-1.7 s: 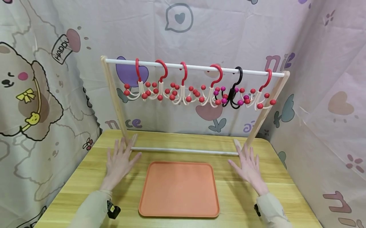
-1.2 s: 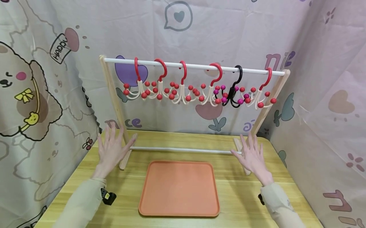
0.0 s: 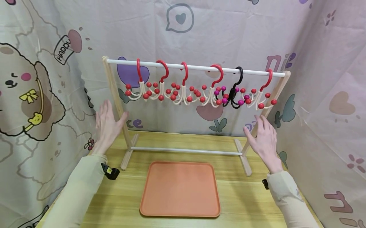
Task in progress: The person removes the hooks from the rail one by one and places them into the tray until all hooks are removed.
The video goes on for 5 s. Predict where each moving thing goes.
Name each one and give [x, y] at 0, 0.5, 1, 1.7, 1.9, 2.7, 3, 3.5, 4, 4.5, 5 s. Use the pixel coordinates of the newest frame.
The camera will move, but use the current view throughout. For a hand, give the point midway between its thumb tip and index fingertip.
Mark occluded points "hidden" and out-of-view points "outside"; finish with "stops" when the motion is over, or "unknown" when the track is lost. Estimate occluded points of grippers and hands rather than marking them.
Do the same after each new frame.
red and cream multi-prong hook: [260, 94] [260, 94] [260, 94] [260, 94] [260, 94] [260, 94] [260, 94] [261, 93] [262, 91] [263, 88] [267, 87]
left hand: [111, 105] [110, 96] stops
right hand: [248, 122] [256, 116] [262, 107] [264, 93] [265, 88] [265, 82] [265, 82] [266, 80] [269, 80] [271, 79] [277, 80]

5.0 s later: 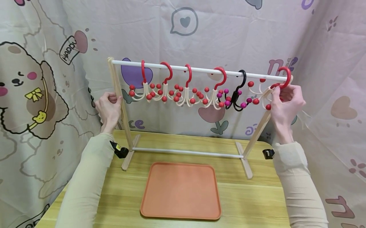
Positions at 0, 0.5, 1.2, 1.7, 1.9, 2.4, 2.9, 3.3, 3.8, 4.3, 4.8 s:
red and cream multi-prong hook: [269, 91] [272, 94] [237, 108] [204, 130] [193, 138] [175, 157] [168, 165] [164, 167] stops
right hand: [279, 83] [284, 84] [246, 98] [208, 124] [196, 134] [175, 153] [167, 162] [161, 166] [160, 169] stops

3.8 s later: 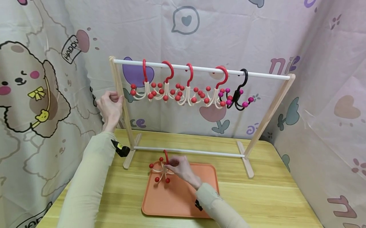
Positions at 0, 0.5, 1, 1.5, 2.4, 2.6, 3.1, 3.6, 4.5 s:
right hand: [161, 168] [160, 168] [161, 168] [162, 165] [168, 153] [171, 148] [187, 128] [207, 111] [241, 87]

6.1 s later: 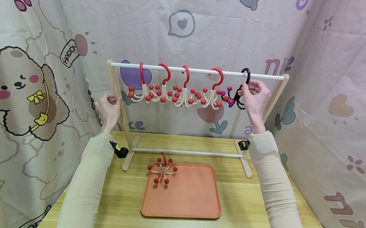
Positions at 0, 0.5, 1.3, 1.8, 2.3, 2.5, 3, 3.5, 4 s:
black hook with magenta beads: [238, 94] [243, 92] [249, 97] [240, 118] [221, 137] [214, 144] [199, 157] [191, 165] [186, 168]
right hand: [243, 81] [248, 81] [256, 91] [245, 112] [225, 133] [217, 140] [202, 153] [192, 161] [187, 165]

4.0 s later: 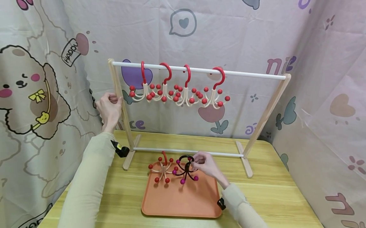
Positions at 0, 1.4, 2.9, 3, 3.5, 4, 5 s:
right hand: [188, 164] [184, 166] [193, 150] [195, 146] [213, 115] [221, 85] [216, 80]

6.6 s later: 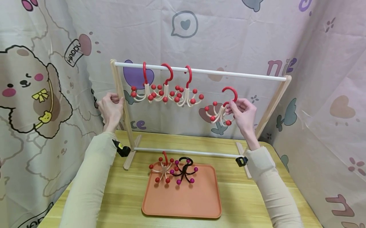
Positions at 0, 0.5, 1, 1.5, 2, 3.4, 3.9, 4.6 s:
red and cream multi-prong hook: [222, 110] [215, 146] [210, 164] [208, 169] [207, 170] stops
right hand: [228, 101] [218, 141] [213, 161] [211, 167] [209, 168] [208, 169] [208, 169] [212, 152]

